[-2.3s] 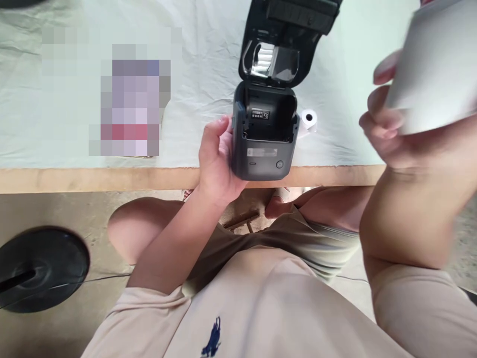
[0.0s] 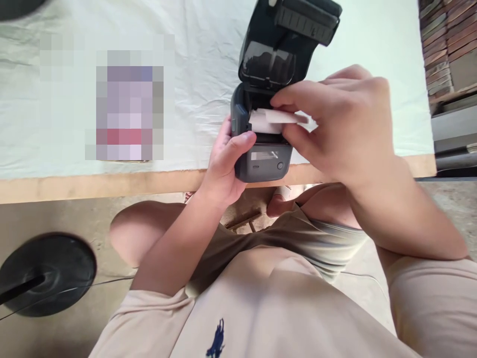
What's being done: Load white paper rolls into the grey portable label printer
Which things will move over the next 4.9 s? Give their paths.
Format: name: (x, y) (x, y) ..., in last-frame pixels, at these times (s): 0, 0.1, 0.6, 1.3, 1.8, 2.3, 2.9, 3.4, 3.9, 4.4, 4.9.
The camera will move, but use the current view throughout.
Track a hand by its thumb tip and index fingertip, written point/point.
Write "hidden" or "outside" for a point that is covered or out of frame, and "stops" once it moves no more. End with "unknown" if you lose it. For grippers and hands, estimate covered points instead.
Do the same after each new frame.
white paper roll with wide core: (342, 104) (342, 104) (342, 104) (342, 104) (342, 104) (342, 104) (342, 104) (342, 104) (342, 104) (342, 104) (333, 99)
white paper roll with narrow core: (271, 121) (268, 122) (263, 132) (269, 160) (271, 161) (265, 158) (265, 127) (328, 109) (343, 131) (307, 128) (309, 130)
left hand: (256, 126)/(253, 115) (254, 121)/(252, 110) (262, 143)/(250, 119) (231, 107)/(262, 94) (235, 119)/(248, 121) (227, 106)/(244, 123) (226, 104)/(250, 121) (222, 102)/(248, 122) (216, 105)/(250, 102) (213, 104)/(244, 102) (216, 100)/(244, 100)
right hand: (272, 126)/(274, 122) (275, 124)/(277, 125) (275, 88)/(266, 80) (265, 144)/(262, 99) (281, 141)/(269, 92) (278, 143)/(288, 83) (266, 138)/(262, 116) (307, 143)/(320, 91) (320, 143)/(333, 121) (291, 143)/(302, 121) (313, 119)/(329, 83)

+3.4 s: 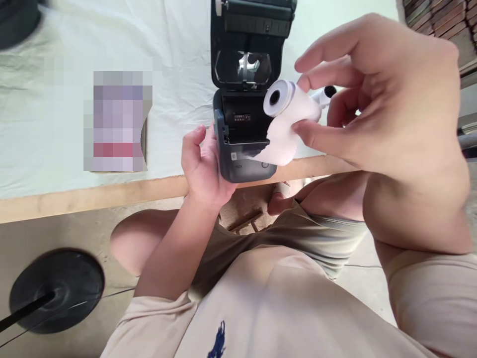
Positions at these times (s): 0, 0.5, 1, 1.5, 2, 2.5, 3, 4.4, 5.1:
white paper roll with wide core: (323, 97) (323, 97) (323, 97) (317, 95) (367, 63) (250, 112) (231, 133) (252, 149) (259, 105)
white paper roll with narrow core: (289, 107) (323, 125) (292, 125) stops
left hand: (203, 108)/(232, 124) (199, 112)/(231, 106) (196, 110)/(226, 106) (198, 107)/(225, 104) (200, 113)/(228, 113) (203, 112)/(229, 117) (238, 133)/(232, 116) (216, 124)/(224, 126) (204, 118)/(226, 122)
right hand: (287, 140)/(289, 90) (306, 139)/(317, 116) (280, 141)/(288, 119) (301, 115)/(311, 79) (339, 85)/(355, 41) (266, 114)/(246, 98) (247, 132)/(253, 133) (251, 127)/(245, 87) (267, 113)/(249, 74)

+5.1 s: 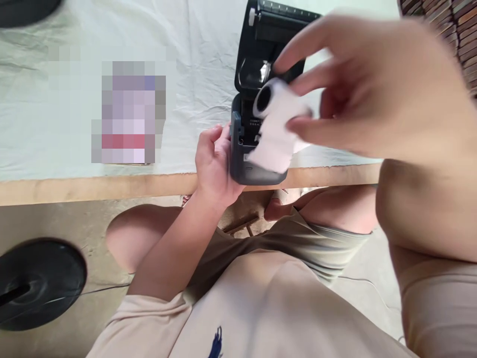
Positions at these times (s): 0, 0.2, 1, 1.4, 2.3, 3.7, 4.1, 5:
dark grey portable label printer: (257, 129) (257, 125) (262, 124) (257, 125) (253, 120) (261, 127) (261, 123) (262, 135)
white paper roll with wide core: (280, 111) (404, 64) (330, 120) stops
white paper roll with narrow core: (304, 137) (304, 137) (304, 137) (304, 137) (304, 137) (268, 121) (266, 133) (268, 155)
left hand: (219, 118)/(241, 125) (216, 114)/(243, 122) (225, 110)/(252, 107) (217, 115)/(246, 93) (212, 113)/(247, 114) (253, 128)/(249, 117) (267, 136)/(250, 122) (227, 122)/(249, 116)
right hand: (284, 120)/(274, 82) (381, 88)/(390, 61) (357, 148)/(380, 127) (377, 199)/(397, 189) (278, 146)/(288, 116) (278, 119)/(266, 117) (269, 156)/(275, 155) (271, 137)/(268, 108)

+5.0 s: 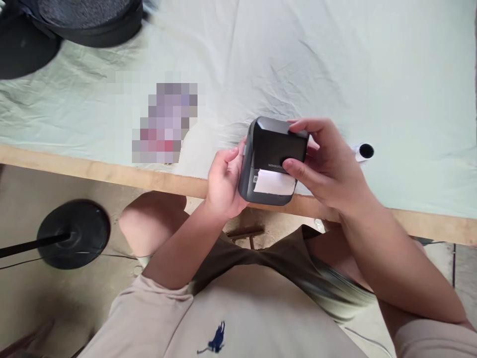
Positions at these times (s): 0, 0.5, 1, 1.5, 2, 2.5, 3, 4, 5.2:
dark grey portable label printer: (274, 161) (273, 161) (277, 160) (273, 150) (264, 142) (265, 144) (267, 146) (269, 151) (273, 170)
white paper roll with wide core: (362, 153) (362, 153) (362, 153) (362, 153) (362, 153) (352, 149) (389, 136) (270, 166) (271, 186)
white paper roll with narrow core: (274, 182) (270, 182) (284, 161) (382, 119) (309, 158) (313, 163) stops
left hand: (243, 143)/(265, 140) (250, 145)/(249, 155) (253, 143)/(275, 143) (240, 137)/(258, 141) (229, 136)/(251, 144) unknown
right hand: (282, 165)/(284, 138) (292, 162)/(306, 129) (286, 165)/(279, 151) (360, 133)/(358, 113) (302, 173)/(317, 147) (334, 155)/(358, 130) (346, 151)/(390, 92) (325, 103)/(331, 45) (283, 174)/(273, 145)

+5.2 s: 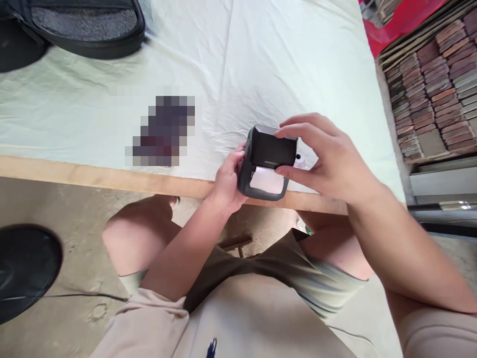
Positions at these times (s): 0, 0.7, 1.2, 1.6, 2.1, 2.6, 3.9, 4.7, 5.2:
dark grey portable label printer: (268, 164) (269, 153) (266, 151) (266, 150) (265, 148) (263, 151) (265, 156) (270, 154) (265, 148)
white paper roll with wide core: (267, 179) (276, 153) (344, 141) (321, 149) stops
white paper roll with narrow core: (300, 158) (300, 158) (300, 158) (300, 158) (294, 158) (284, 138) (270, 173) (269, 164) (268, 150)
left hand: (247, 149)/(252, 148) (250, 148)/(254, 145) (243, 149)/(248, 150) (241, 149)/(251, 148) (242, 148)/(252, 144) (247, 144)/(253, 144) (263, 155)/(255, 137) (243, 147)/(251, 145) (238, 140)/(255, 138)
right hand: (277, 166)/(269, 143) (282, 155)/(272, 138) (329, 148)/(337, 139) (324, 161)/(340, 140) (285, 167)/(287, 147) (289, 155)/(278, 115) (267, 148)/(264, 124) (288, 148)/(294, 133) (300, 131)/(297, 112)

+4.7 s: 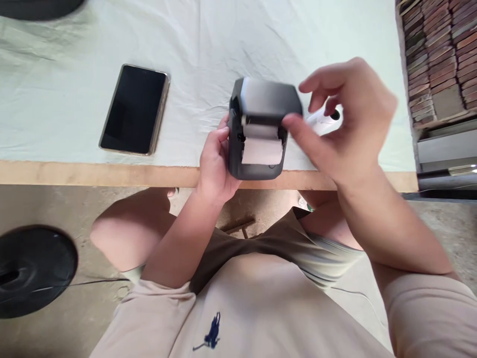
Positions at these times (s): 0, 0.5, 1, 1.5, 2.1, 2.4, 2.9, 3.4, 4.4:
white paper roll with wide core: (325, 119) (325, 119) (325, 119) (325, 119) (325, 119) (322, 117) (343, 124) (294, 99) (263, 120)
white paper roll with narrow core: (262, 142) (259, 125) (267, 132) (320, 140) (296, 140) stops
left hand: (230, 124)/(238, 120) (221, 115)/(242, 111) (229, 117)/(251, 102) (224, 122)/(237, 123) (217, 119)/(237, 120) (217, 116)/(242, 105) (221, 115)/(243, 104) (223, 120)/(242, 116) (242, 121)/(247, 112)
right hand: (283, 118)/(289, 98) (297, 92)/(293, 64) (265, 135)/(261, 121) (316, 139)/(320, 122) (325, 128)/(344, 102) (304, 128)/(317, 103) (332, 117)/(330, 106) (293, 132)/(288, 60) (266, 126)/(271, 125)

